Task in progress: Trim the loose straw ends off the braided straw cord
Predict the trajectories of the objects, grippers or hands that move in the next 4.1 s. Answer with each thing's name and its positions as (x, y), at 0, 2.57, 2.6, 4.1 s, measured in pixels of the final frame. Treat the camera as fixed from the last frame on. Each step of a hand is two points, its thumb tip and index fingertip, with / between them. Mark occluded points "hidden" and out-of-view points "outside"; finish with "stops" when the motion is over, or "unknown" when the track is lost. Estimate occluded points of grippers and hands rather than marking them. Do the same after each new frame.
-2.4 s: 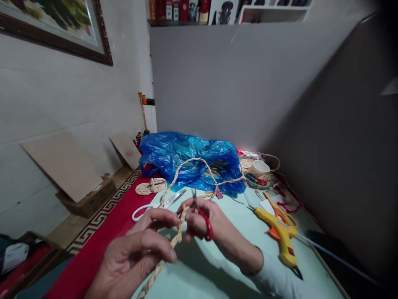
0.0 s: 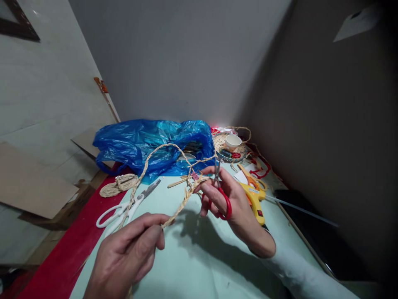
small red-handled scissors: (220, 191) (192, 217) (192, 217) (189, 218)
right hand: (203, 182)/(204, 178) (205, 225)/(189, 210) (203, 225)/(189, 209) (193, 215)/(192, 217)

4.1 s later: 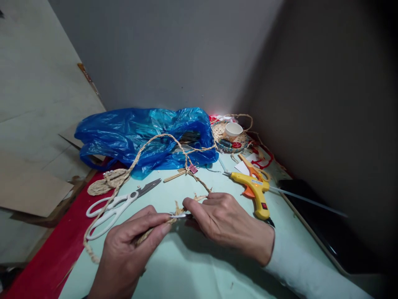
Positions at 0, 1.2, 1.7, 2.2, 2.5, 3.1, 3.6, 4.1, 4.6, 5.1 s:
small red-handled scissors: (187, 216) (199, 246) (213, 216) (223, 197) (225, 201) (224, 192) (226, 196) (212, 206) (208, 210) (214, 228)
braided straw cord: (176, 217) (160, 277) (161, 234) (172, 219) (196, 198) (191, 202) (195, 209) (180, 190) (184, 204) (184, 201)
right hand: (191, 213)/(190, 215) (175, 255)/(181, 241) (186, 212)/(195, 200) (198, 193)/(203, 183) (200, 196)/(208, 185) (201, 190)/(206, 184) (202, 196)/(205, 184) (193, 223)/(199, 178) (188, 224)/(197, 218) (197, 258)/(207, 249)

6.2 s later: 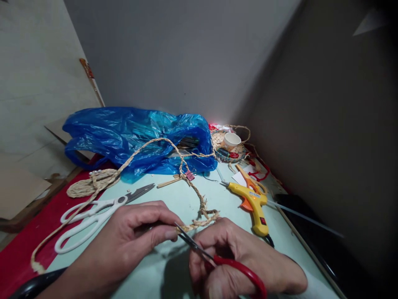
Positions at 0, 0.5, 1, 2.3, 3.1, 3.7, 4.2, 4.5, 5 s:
small red-handled scissors: (213, 260) (209, 265) (206, 267) (211, 258) (222, 198) (210, 249) (205, 245) (201, 248) (201, 248)
braided straw cord: (187, 228) (183, 237) (182, 233) (161, 249) (187, 205) (185, 212) (185, 212) (187, 217) (185, 212)
left hand: (177, 227)/(184, 236) (171, 235)/(179, 246) (172, 230)/(174, 238) unknown
right hand: outside/(199, 289) outside/(207, 298) outside/(199, 297) (185, 277)/(173, 234) (208, 192)/(203, 188) (190, 298)/(208, 269) (192, 292)/(203, 266) (188, 284)/(197, 269) (180, 282)/(191, 268)

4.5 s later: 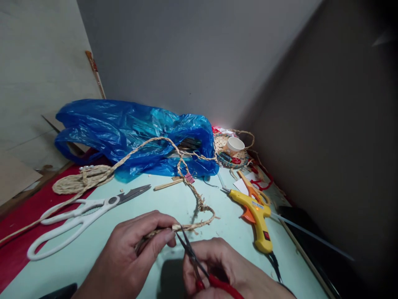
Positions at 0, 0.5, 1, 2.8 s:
small red-handled scissors: (200, 268) (199, 268) (192, 271) hidden
left hand: (173, 228)/(180, 232) (174, 222)/(180, 223) (170, 218)/(171, 227) (163, 222)/(165, 227)
right hand: outside/(193, 294) outside/(186, 291) outside/(184, 290) unknown

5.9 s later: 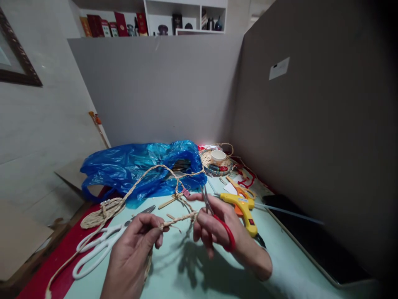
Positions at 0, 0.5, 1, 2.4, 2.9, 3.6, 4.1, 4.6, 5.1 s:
small red-handled scissors: (213, 218) (210, 211) (210, 213) (198, 234) (196, 236) (196, 233) (209, 212) (211, 204) (211, 206)
braided straw cord: (178, 219) (173, 219) (178, 227) (182, 214) (184, 212) (183, 213) (183, 220) (184, 216) (187, 213)
right hand: (193, 215)/(187, 206) (195, 207)/(199, 216) (194, 219)/(198, 219) (182, 262)/(197, 249) (178, 260)/(195, 252) (182, 247)/(194, 243) (191, 211)/(198, 218) (198, 198)/(202, 213) (197, 199)/(199, 202)

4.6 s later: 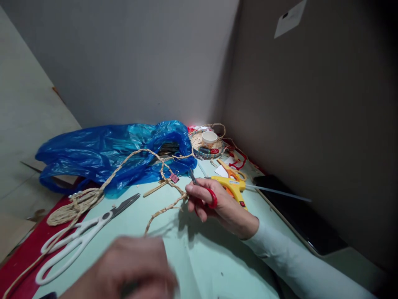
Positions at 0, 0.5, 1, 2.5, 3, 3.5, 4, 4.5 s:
small red-handled scissors: (200, 191) (201, 193) (177, 215) (195, 203) (194, 217) (202, 192) (200, 195) (194, 215)
braided straw cord: (169, 207) (173, 202) (169, 203) (172, 206) (170, 223) (172, 214) (175, 212) (169, 211)
right hand: (185, 185)/(191, 201) (185, 186)/(187, 189) (185, 217)/(187, 220) (176, 206)/(180, 201) (185, 215)/(183, 217) (181, 195)/(183, 193) (183, 195)/(187, 184) (184, 211)/(181, 203)

